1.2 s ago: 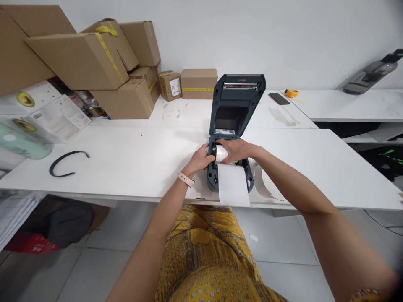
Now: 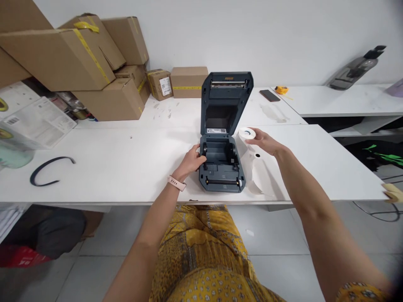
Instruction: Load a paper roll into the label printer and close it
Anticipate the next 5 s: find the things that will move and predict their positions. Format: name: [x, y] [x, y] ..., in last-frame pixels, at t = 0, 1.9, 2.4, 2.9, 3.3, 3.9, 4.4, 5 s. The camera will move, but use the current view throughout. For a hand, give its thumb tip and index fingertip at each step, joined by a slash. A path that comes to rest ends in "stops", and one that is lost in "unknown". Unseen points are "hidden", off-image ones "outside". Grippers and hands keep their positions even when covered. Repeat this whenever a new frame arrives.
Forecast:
dark grey label printer: [221, 137] [222, 132] [221, 132] [219, 133] [221, 140] [224, 152] [222, 160] [223, 159]
small white paper roll: [255, 159] [220, 153] [221, 157] [222, 162] [223, 166] [221, 165] hidden hidden
left hand: [206, 159]/[204, 146] [209, 157]/[203, 146] [211, 155]/[203, 148] [205, 156]/[199, 147] [230, 174]/[226, 175] [227, 202]/[232, 202] [228, 201]/[223, 183] [225, 196]/[221, 173]
right hand: [246, 142]/[246, 130] [222, 164]/[208, 148] unknown

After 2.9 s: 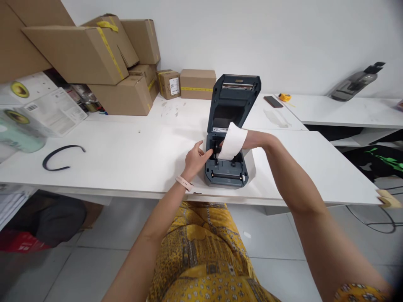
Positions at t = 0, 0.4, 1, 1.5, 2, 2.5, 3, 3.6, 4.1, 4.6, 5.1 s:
dark grey label printer: [225, 131] [228, 136] [230, 147] [226, 156] [228, 156] [226, 153] [227, 155] [226, 154] [227, 153] [227, 137] [225, 140]
left hand: [210, 152]/[205, 143] [234, 168]/[231, 169] [230, 195]/[235, 194] [231, 194]/[227, 177] [229, 188]/[226, 167] [232, 190]/[228, 175] [226, 195]/[230, 199] [205, 179]/[210, 182] [216, 176]/[205, 155] [213, 143]/[207, 133] [216, 152]/[208, 138]

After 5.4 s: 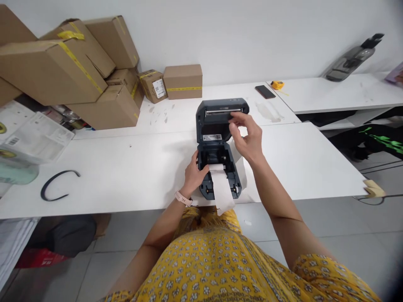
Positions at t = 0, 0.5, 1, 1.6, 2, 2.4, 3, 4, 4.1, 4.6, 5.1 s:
dark grey label printer: [217, 146] [217, 143] [217, 144] [217, 144] [217, 144] [217, 144] [216, 145] [216, 145] [217, 145] [221, 160] [220, 167]
large white paper roll: [240, 142] [240, 142] [240, 142] [240, 142] [240, 142] [240, 142] hidden [215, 162] [215, 162] [215, 162] hidden
small white paper roll: [217, 169] [217, 167] [217, 166] [255, 162] [257, 164] [250, 165] stops
left hand: [208, 165]/[199, 150] [206, 165]/[198, 150] [203, 166]/[197, 149] [206, 164]/[199, 149] [206, 164]/[197, 149] [205, 164]/[193, 147] [204, 166]/[195, 148] [205, 164]/[200, 150] [205, 164]/[201, 151] [185, 170]/[182, 161] [245, 171]/[239, 143]
right hand: [232, 125]/[227, 117] [214, 155]/[212, 159] [214, 162]/[211, 165] [253, 173]/[244, 161] [254, 169]/[254, 163] [246, 151]/[249, 134] unknown

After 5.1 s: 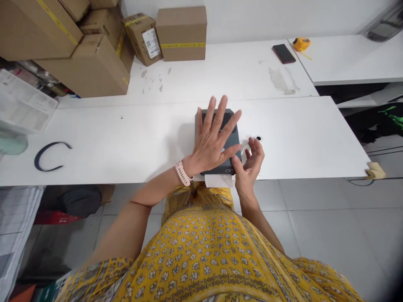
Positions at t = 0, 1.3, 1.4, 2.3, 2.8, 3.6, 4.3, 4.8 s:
dark grey label printer: [219, 141] [217, 142] [217, 142] [215, 141] [216, 141] [217, 141] [219, 132] [217, 116]
left hand: [246, 145]/[243, 111] [206, 167]/[193, 145] [209, 167]/[194, 144] [219, 177]/[218, 192] [210, 180]/[203, 194] [199, 169]/[195, 148] [190, 148]/[186, 124] [204, 145]/[195, 131]
right hand: [234, 156]/[252, 138] [222, 152]/[234, 132] [222, 152]/[235, 130] [220, 164]/[216, 146] [218, 163]/[215, 153] [241, 161]/[241, 141] [244, 145]/[256, 102] [269, 33]/[252, 8]

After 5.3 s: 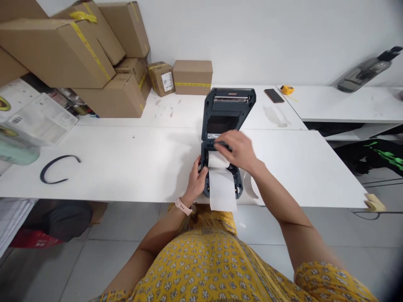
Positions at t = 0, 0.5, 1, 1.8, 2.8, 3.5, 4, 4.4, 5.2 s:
dark grey label printer: [222, 141] [221, 142] [222, 143] [222, 143] [222, 142] [222, 143] [222, 143] [222, 144] [220, 164]
large white paper roll: [219, 160] [221, 161] [268, 142] [242, 144] stops
small white paper roll: [249, 180] [249, 180] [249, 180] [249, 180] [219, 168] [218, 167] [219, 167] [220, 168] hidden
left hand: [207, 165]/[203, 155] [205, 166]/[202, 155] [209, 165]/[201, 153] [204, 165]/[197, 145] [207, 165]/[203, 150] [222, 185]/[226, 181] [225, 199]/[228, 198] [223, 204]/[228, 204] [219, 201]/[222, 188]
right hand: [218, 143]/[215, 139] [216, 170]/[210, 159] [271, 147]/[260, 126] [260, 147]/[258, 140] [217, 168]/[214, 168] [218, 167]/[218, 168] [238, 113]/[230, 112] [251, 94]/[233, 93] [240, 205]/[230, 185]

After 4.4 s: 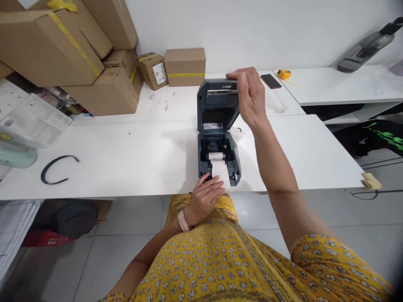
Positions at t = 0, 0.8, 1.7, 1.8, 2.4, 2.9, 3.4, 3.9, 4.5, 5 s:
dark grey label printer: [218, 133] [218, 154] [218, 155] [218, 154] [219, 155] [221, 154] [220, 135] [220, 134] stops
left hand: [222, 192]/[226, 191] [218, 189]/[220, 177] [225, 188]/[224, 201] [227, 187]/[225, 199] [194, 177]/[200, 184] [202, 174]/[198, 156] [205, 151]/[199, 140] [208, 155]/[201, 137] stops
right hand: [243, 76]/[225, 78] [238, 191]/[228, 172] [241, 185]/[226, 173] [241, 185]/[227, 173] [228, 170]/[220, 166] [237, 181]/[243, 154] [239, 93]/[260, 49] [239, 97]/[233, 84] [218, 111]/[215, 106] [215, 148]/[216, 153]

